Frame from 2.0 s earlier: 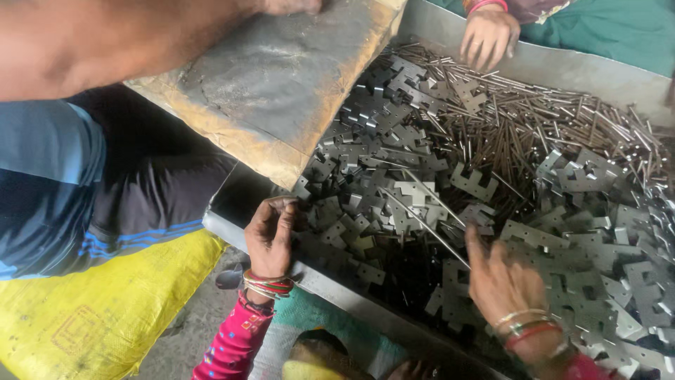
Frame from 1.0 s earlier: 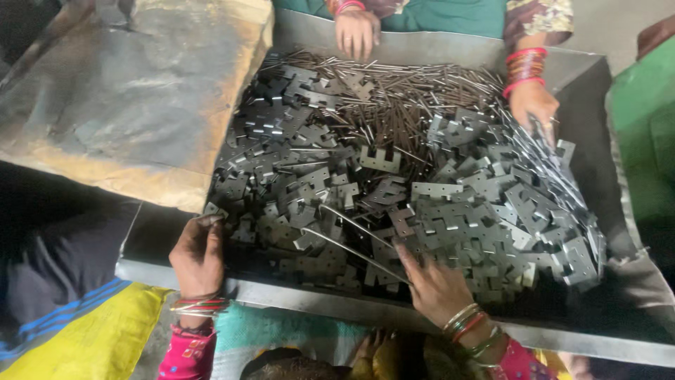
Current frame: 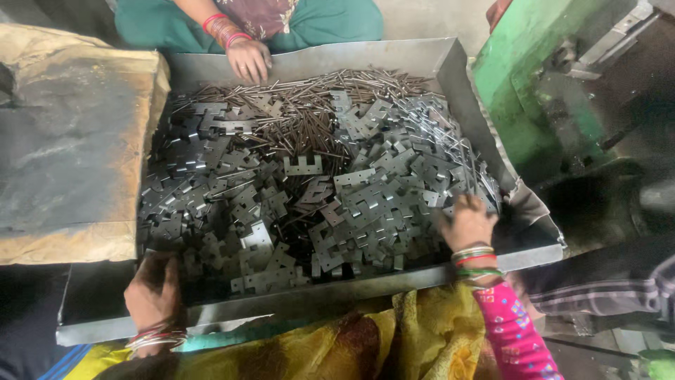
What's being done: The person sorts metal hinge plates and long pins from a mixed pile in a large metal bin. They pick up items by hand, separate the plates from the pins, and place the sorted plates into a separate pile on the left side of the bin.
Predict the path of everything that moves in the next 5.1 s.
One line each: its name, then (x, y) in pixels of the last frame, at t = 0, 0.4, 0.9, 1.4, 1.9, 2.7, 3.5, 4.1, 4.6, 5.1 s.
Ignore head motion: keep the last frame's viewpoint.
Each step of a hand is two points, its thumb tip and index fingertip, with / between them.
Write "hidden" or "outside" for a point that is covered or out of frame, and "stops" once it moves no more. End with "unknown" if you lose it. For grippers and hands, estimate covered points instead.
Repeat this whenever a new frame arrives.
long thin metal tongs: (471, 185) (466, 204) stops
notched steel hinge plate: (160, 255) hidden hidden hidden (247, 216) (265, 224) (10, 186) (10, 186) hidden hidden
notched steel hinge plate: hidden (396, 182) (398, 190) (380, 196) (338, 207) (298, 216) (35, 185) (35, 185) hidden hidden
notched steel hinge plate: hidden hidden hidden hidden hidden hidden (329, 230) (351, 203) (325, 220) (301, 243)
notched steel hinge plate: hidden hidden hidden hidden hidden hidden hidden hidden (266, 177) (282, 193)
left hand: (171, 262)/(166, 251) (193, 257)/(193, 250) (246, 233)/(230, 224) (262, 229)/(257, 222) (282, 224)/(265, 205) (315, 225)/(300, 197) (206, 175)/(194, 172) (271, 214)/(266, 213) (261, 168)/(264, 169) (275, 182)/(282, 183)
right hand: (436, 214)/(457, 195) (390, 198)/(399, 184) (395, 201)/(411, 195) (409, 185)/(412, 185) (331, 206)/(341, 217) (328, 203)/(316, 206) (312, 250)/(311, 237) (351, 200)/(337, 195) (316, 227)/(317, 220) (310, 253)/(298, 238)

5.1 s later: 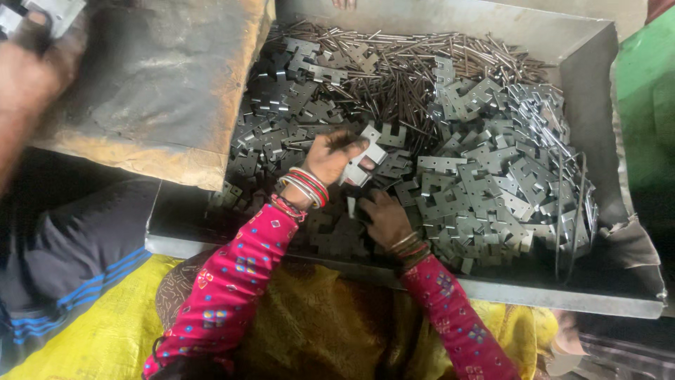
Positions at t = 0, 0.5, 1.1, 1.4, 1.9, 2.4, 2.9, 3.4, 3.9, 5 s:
notched steel hinge plate: (359, 208) (385, 205) (421, 201) (384, 173) (273, 137) (158, 101) stops
notched steel hinge plate: (363, 156) (368, 162) (391, 179) (378, 166) (261, 132) (141, 97) stops
notched steel hinge plate: hidden hidden hidden hidden (380, 248) (408, 219) (497, 188) (393, 195) (403, 196) (423, 231)
notched steel hinge plate: hidden hidden hidden hidden hidden hidden hidden (348, 167) (347, 167) (378, 181)
left hand: (366, 144)/(370, 147) (368, 148)/(371, 150) (408, 196)/(397, 180) (367, 182)/(373, 160) (157, 69)/(134, 39) (342, 192)/(341, 190) (344, 185)/(346, 185) (351, 197)/(350, 198) (354, 207)/(353, 202) (390, 181)/(385, 165)
right hand: (369, 222)/(361, 204) (362, 232)/(352, 214) (432, 193)/(414, 194) (391, 217)/(388, 208) (386, 254)/(386, 233) (411, 227)/(416, 216) (484, 212)/(494, 189) (374, 215)/(374, 208) (397, 201)/(401, 193) (422, 221)/(418, 215)

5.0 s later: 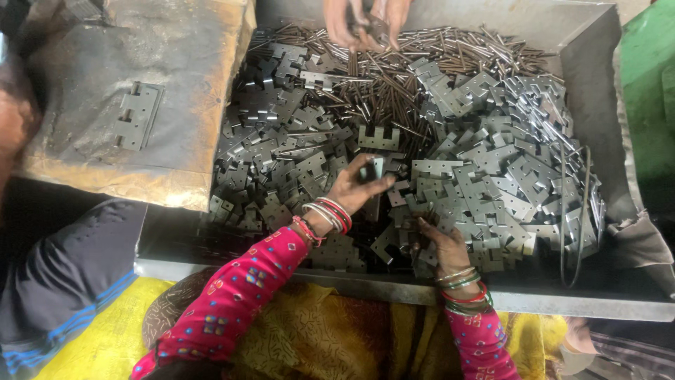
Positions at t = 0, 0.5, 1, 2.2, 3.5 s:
notched steel hinge plate: (424, 234) (411, 231) (392, 199) hidden hidden
notched steel hinge plate: (374, 185) (388, 207) (378, 194) hidden hidden
notched steel hinge plate: hidden hidden (433, 198) (416, 217) (383, 199)
left hand: (386, 184)/(381, 167) (393, 196)/(382, 192) (375, 193)/(372, 172) (212, 116)/(213, 110) (334, 143)/(320, 131)
right hand: (422, 224)/(418, 218) (426, 219)/(411, 212) (420, 219)/(427, 194) (426, 205)/(429, 204) (371, 206)/(377, 208)

